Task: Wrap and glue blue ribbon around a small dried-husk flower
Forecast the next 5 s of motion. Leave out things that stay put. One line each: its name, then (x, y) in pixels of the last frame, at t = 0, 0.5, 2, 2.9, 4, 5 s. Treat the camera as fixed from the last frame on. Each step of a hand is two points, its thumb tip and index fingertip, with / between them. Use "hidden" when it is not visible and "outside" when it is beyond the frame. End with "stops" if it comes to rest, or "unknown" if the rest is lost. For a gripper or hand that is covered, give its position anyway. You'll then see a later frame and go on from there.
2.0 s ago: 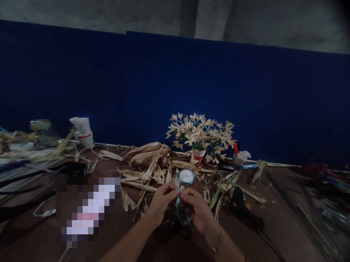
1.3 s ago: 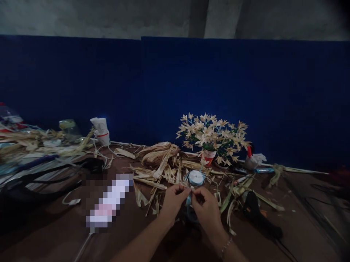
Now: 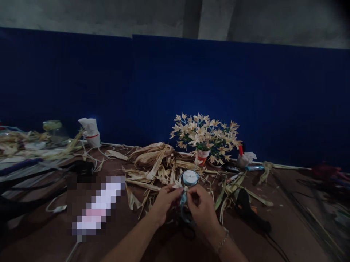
small dried-husk flower: (178, 186) (178, 187) (183, 192) hidden hidden (181, 194)
left hand: (183, 189)/(181, 191) (185, 190)/(183, 192) (180, 196)/(185, 196) (168, 185)/(170, 177) unknown

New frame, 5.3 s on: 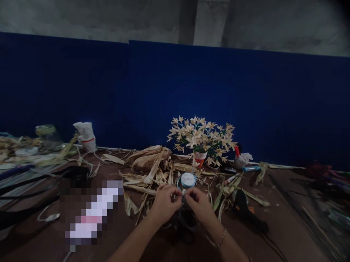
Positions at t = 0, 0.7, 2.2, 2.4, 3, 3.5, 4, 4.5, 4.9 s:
light blue ribbon: (183, 203) (184, 205) (182, 204) (183, 204) (183, 205) (183, 205) (184, 204) (190, 204) (182, 211)
black hot glue gun: (244, 209) (244, 209) (200, 206) (200, 206) (200, 206) (201, 206) (203, 213) (240, 205) (242, 208)
right hand: (185, 195)/(186, 198) (186, 195)/(185, 199) (200, 210)/(201, 212) (201, 211)/(201, 212) (201, 211)/(201, 212) (201, 211)/(202, 212) (208, 216)/(208, 216) (250, 216)/(247, 205) (187, 203)/(185, 192)

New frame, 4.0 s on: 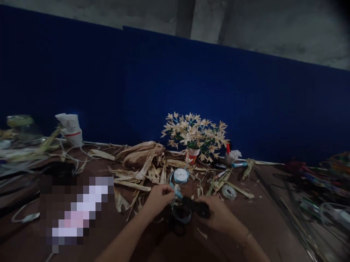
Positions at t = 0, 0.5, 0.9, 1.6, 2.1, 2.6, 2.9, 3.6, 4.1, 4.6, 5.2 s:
small dried-husk flower: (177, 191) (175, 192) (177, 190) (177, 189) (178, 188) (176, 189) (177, 189) (175, 190) (172, 198) (168, 194) (169, 194)
light blue ribbon: (177, 199) (182, 199) (175, 205) (180, 217) (182, 217) (179, 201) (179, 201) (178, 198) (181, 199) (173, 195) (181, 186)
black hot glue gun: (195, 207) (228, 198) (230, 200) stops
left hand: (173, 196)/(174, 197) (176, 195)/(176, 198) (176, 196)/(177, 198) (175, 195)/(178, 196) (177, 197)/(180, 196) (175, 197)/(177, 198) (175, 197)/(179, 198) (173, 195)/(176, 197) (174, 192)/(173, 194) (169, 188)/(168, 189) (168, 188)/(166, 188)
right hand: (200, 209)/(199, 209) (237, 207)/(235, 198) (180, 198)/(178, 187) (180, 191)/(179, 197) (182, 191)/(181, 197) (180, 193)/(180, 199) (180, 193)/(181, 199) (180, 193)/(179, 198) (196, 182)/(194, 197) (188, 216)/(176, 211) (185, 223)/(178, 217)

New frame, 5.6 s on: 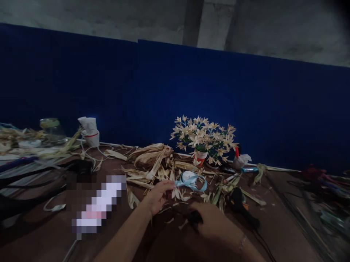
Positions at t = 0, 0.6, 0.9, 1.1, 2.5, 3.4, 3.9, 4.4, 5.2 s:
small dried-husk flower: (178, 194) (178, 194) (180, 196) (179, 197) (182, 199) (182, 199) (182, 198) (182, 199) (184, 201)
black-handled scissors: (191, 216) (196, 211) (192, 208) (189, 205) stops
right hand: (201, 223)/(189, 215) (192, 217)/(190, 205) (187, 213)/(186, 201) (185, 214)/(184, 201) (185, 212)/(185, 198) (187, 212)/(185, 199) (186, 213)/(185, 199) stops

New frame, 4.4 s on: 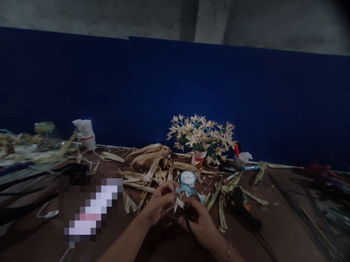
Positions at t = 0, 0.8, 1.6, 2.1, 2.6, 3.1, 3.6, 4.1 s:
small dried-husk flower: (178, 203) (180, 205) (182, 207) (182, 207) (172, 193) (177, 200) (179, 204) (198, 172)
light blue ribbon: (186, 190) (187, 191) (187, 191) (186, 191) (183, 196) (185, 197) (182, 196) (188, 199)
black-handled scissors: (185, 207) (185, 207) (186, 207) (187, 205) (202, 209) (193, 218) (191, 226) (191, 226)
left hand: (177, 195)/(173, 195) (179, 197)/(178, 195) (179, 200)/(178, 199) (180, 200)/(178, 198) (170, 189)/(168, 188) (176, 191)/(176, 192) (179, 196)/(177, 200) (179, 191)/(182, 193)
right hand: (181, 220)/(180, 205) (181, 217)/(181, 204) (180, 218)/(181, 203) (183, 215)/(183, 201) (203, 217)/(201, 207) (198, 234)/(190, 208) (192, 200)/(183, 196) (195, 177)/(195, 181)

